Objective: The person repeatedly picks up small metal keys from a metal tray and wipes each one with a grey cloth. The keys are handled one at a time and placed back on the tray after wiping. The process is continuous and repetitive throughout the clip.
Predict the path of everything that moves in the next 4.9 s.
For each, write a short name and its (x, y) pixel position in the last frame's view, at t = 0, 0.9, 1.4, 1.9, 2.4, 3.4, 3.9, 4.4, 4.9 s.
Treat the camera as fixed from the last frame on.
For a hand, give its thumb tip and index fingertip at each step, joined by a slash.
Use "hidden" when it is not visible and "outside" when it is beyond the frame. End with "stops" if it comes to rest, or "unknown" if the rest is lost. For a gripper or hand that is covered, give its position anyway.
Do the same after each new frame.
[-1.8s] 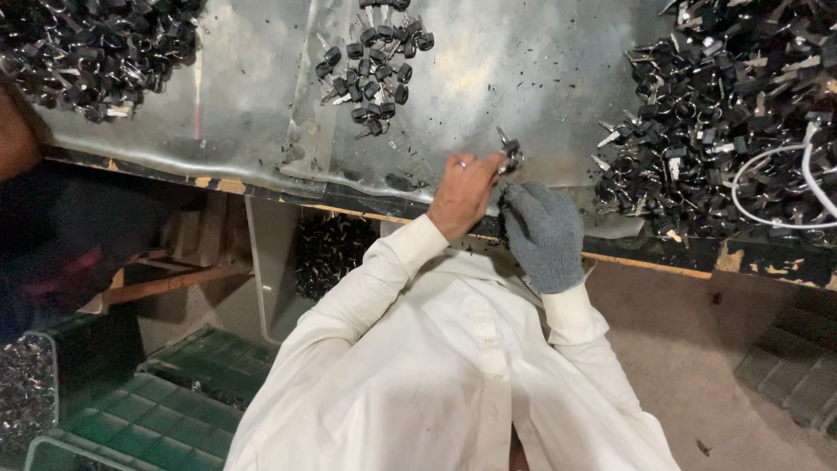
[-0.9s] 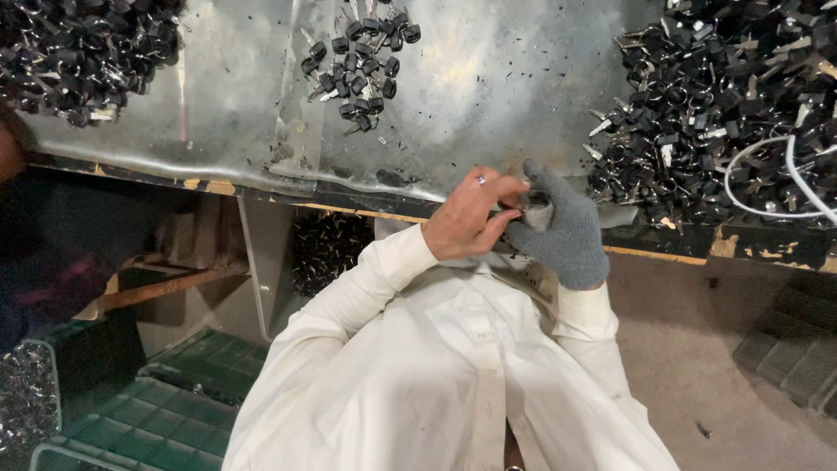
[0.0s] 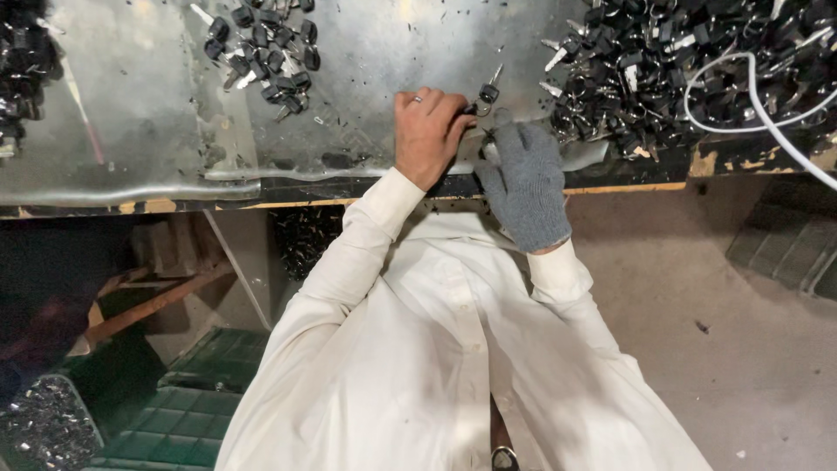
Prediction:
small hand tool with pale wrapped handle: (490, 150) (492, 141) (482, 146) (481, 149) (463, 159) (550, 165) (538, 164) (523, 161) (517, 169)
pair of black-headed keys on a ring: (483, 99) (471, 102) (483, 101) (482, 96) (462, 113) (366, 51) stops
pair of black-headed keys on a ring: hidden hidden hidden hidden hidden hidden hidden (471, 153) (457, 139)
left hand: (468, 119)/(468, 106) (454, 121)/(455, 106) (455, 139)/(469, 113) (456, 133)/(460, 98) (450, 137)/(452, 100) (562, 68)/(582, 61) (517, 71)/(530, 45) (460, 162)/(474, 141) (444, 142)/(456, 121)
right hand: (484, 162)/(500, 115) (480, 140)/(487, 114) (471, 145)/(473, 126) (468, 149)/(471, 127) (456, 160)/(457, 129) (524, 162)/(550, 126) (507, 168)/(533, 125) (497, 165)/(518, 127) (486, 163)/(502, 134)

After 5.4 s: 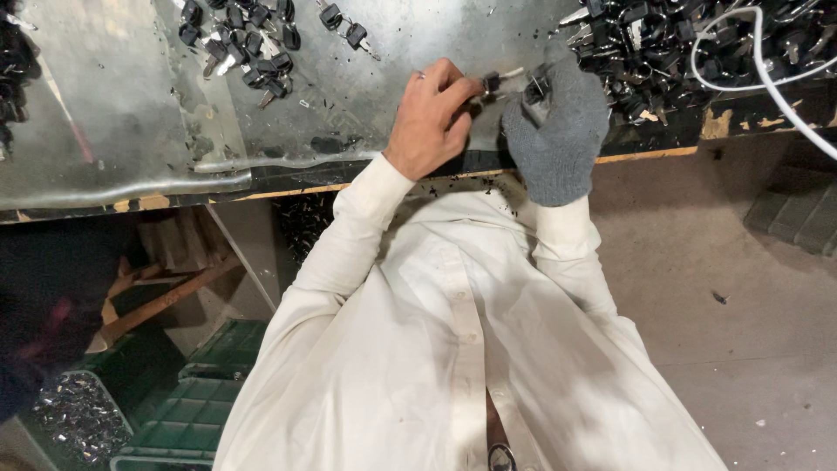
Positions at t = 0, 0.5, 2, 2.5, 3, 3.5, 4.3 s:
small hand tool with pale wrapped handle: (536, 99) (487, 118) (490, 151) (471, 142) (505, 128) (503, 132) (484, 119)
pair of black-headed keys on a ring: (489, 85) (473, 75) (476, 86) (441, 91) (446, 104) (462, 140) (462, 78)
left hand: (465, 115)/(479, 85) (451, 107)/(460, 93) (443, 117)/(455, 90) (434, 111)/(422, 74) (455, 147)/(445, 104) (470, 146)/(481, 134) (446, 110)/(450, 97)
right hand: (513, 101)/(539, 63) (481, 121)/(486, 96) (472, 114)/(475, 98) (461, 148)/(468, 118) (511, 105)/(507, 67) (472, 154)/(490, 105) (479, 122)/(488, 92)

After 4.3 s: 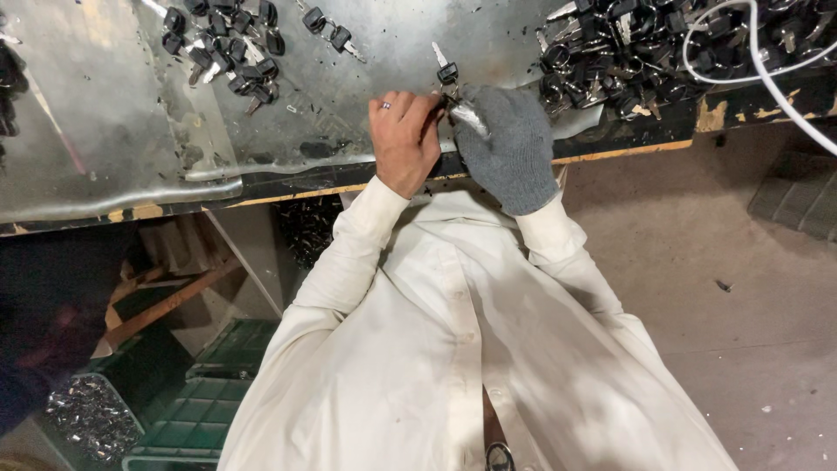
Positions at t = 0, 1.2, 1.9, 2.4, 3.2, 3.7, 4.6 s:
small hand tool with pale wrapped handle: (469, 120) (455, 132) (463, 126) (461, 139) (456, 143) (464, 147) (547, 140)
pair of black-headed keys on a ring: (447, 80) (445, 74) (456, 74) (435, 84) (438, 102) (432, 79) hidden
left hand: (433, 112)/(435, 99) (417, 106)/(420, 71) (436, 116)/(424, 77) (412, 117)/(417, 97) (416, 119)/(429, 80) (422, 101)/(420, 84) (385, 56)/(381, 16)
right hand: (464, 123)/(472, 93) (453, 131)/(452, 106) (456, 131)/(458, 109) (452, 144)/(456, 117) (451, 143)/(454, 123) (458, 148)/(458, 121) (554, 118)/(562, 73)

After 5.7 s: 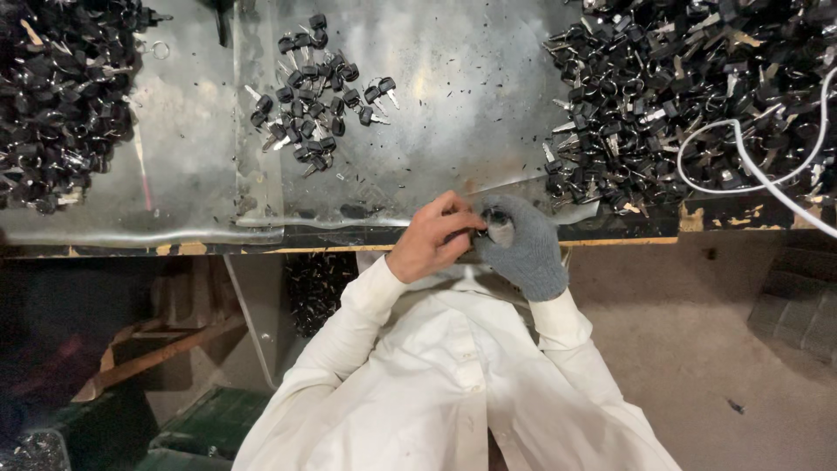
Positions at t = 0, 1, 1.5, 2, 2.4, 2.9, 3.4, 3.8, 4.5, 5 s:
small hand tool with pale wrapped handle: (500, 228) (493, 206) (482, 216) (488, 195) (487, 214) (486, 202) (480, 217) (472, 213) (473, 208) (489, 207)
pair of black-headed keys on a ring: (476, 229) (481, 173) (488, 178) (484, 172) (466, 166) (464, 171) (459, 168) (468, 177) (462, 180) (463, 197)
left hand: (467, 233)/(482, 219) (462, 197)/(467, 189) (459, 201)/(474, 185) (453, 199)/(469, 184) (455, 189)/(461, 173) (450, 196)/(458, 188) (443, 196)/(452, 172) (453, 202)/(445, 171) (448, 199)/(447, 197) (459, 223)/(455, 210)
right hand: (480, 232)/(493, 198) (482, 207)/(486, 186) (479, 210)/(480, 196) (481, 198)/(482, 184) (482, 218)/(485, 200) (477, 202)/(482, 185) (475, 215)/(474, 195) (469, 210)/(468, 189) (466, 212)/(471, 191) (474, 204)/(480, 183)

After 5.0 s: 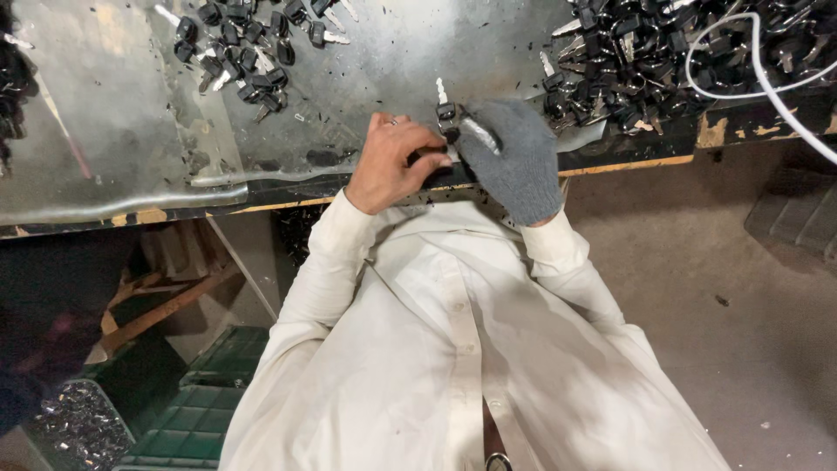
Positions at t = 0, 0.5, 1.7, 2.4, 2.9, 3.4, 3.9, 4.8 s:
small hand tool with pale wrapped handle: (479, 132) (507, 120) (466, 139) (446, 143) (480, 168) (453, 157) (475, 148) (506, 162)
pair of black-headed keys on a ring: (447, 120) (453, 88) hidden hidden hidden hidden hidden hidden
pair of black-headed keys on a ring: hidden hidden (461, 98) (452, 99) (445, 105) (426, 97) (434, 105) hidden
left hand: (445, 152)/(439, 137) (451, 111)/(449, 94) (435, 122)/(438, 115) (419, 120)/(433, 100) (421, 132)/(430, 110) (416, 126)/(399, 90) (420, 137)/(404, 98) (413, 29)/outside
right hand: (461, 130)/(466, 102) (505, 129)/(508, 101) (455, 140)/(460, 121) (445, 136)/(446, 115) (453, 137)/(457, 124) (447, 162)/(447, 136) (471, 135)/(461, 111) (478, 166)/(501, 138)

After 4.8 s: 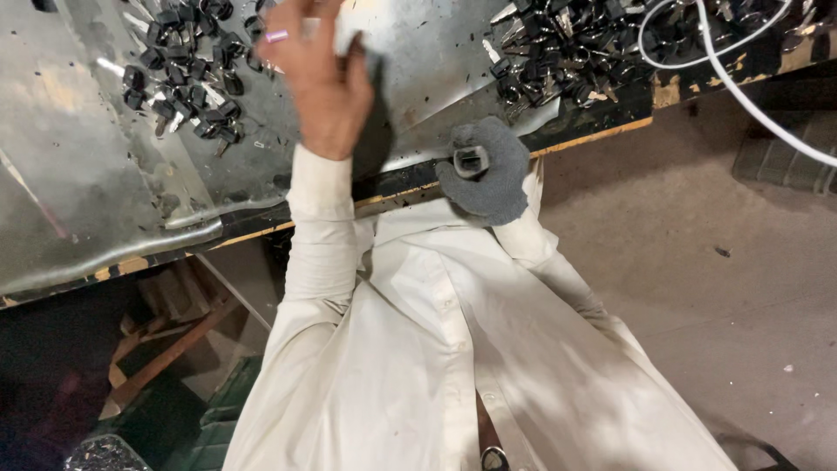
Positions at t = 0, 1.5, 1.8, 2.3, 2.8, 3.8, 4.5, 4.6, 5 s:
small hand tool with pale wrapped handle: (469, 161) (444, 136) (447, 124) (437, 127) (440, 130) (425, 148) (426, 156) (425, 168) (432, 155)
pair of black-headed keys on a ring: hidden (440, 90) (433, 85) (432, 88) (426, 87) (410, 86) (415, 102) (394, 107) (403, 131)
left hand: (357, 48)/(347, 7) (415, 122)/(422, 112) (409, 121)/(415, 105) (411, 117)/(414, 107) (410, 119)/(410, 107) (398, 123)/(397, 100) (390, 140)/(392, 114) (374, 134)/(372, 113) (402, 159)/(393, 130)
right hand: (444, 168)/(460, 139) (439, 137)/(435, 107) (437, 130)/(432, 100) (431, 131)/(428, 109) (422, 132)/(424, 107) (418, 150)/(413, 127) (419, 166)/(409, 133) (420, 176)/(411, 143) (425, 161)/(415, 134)

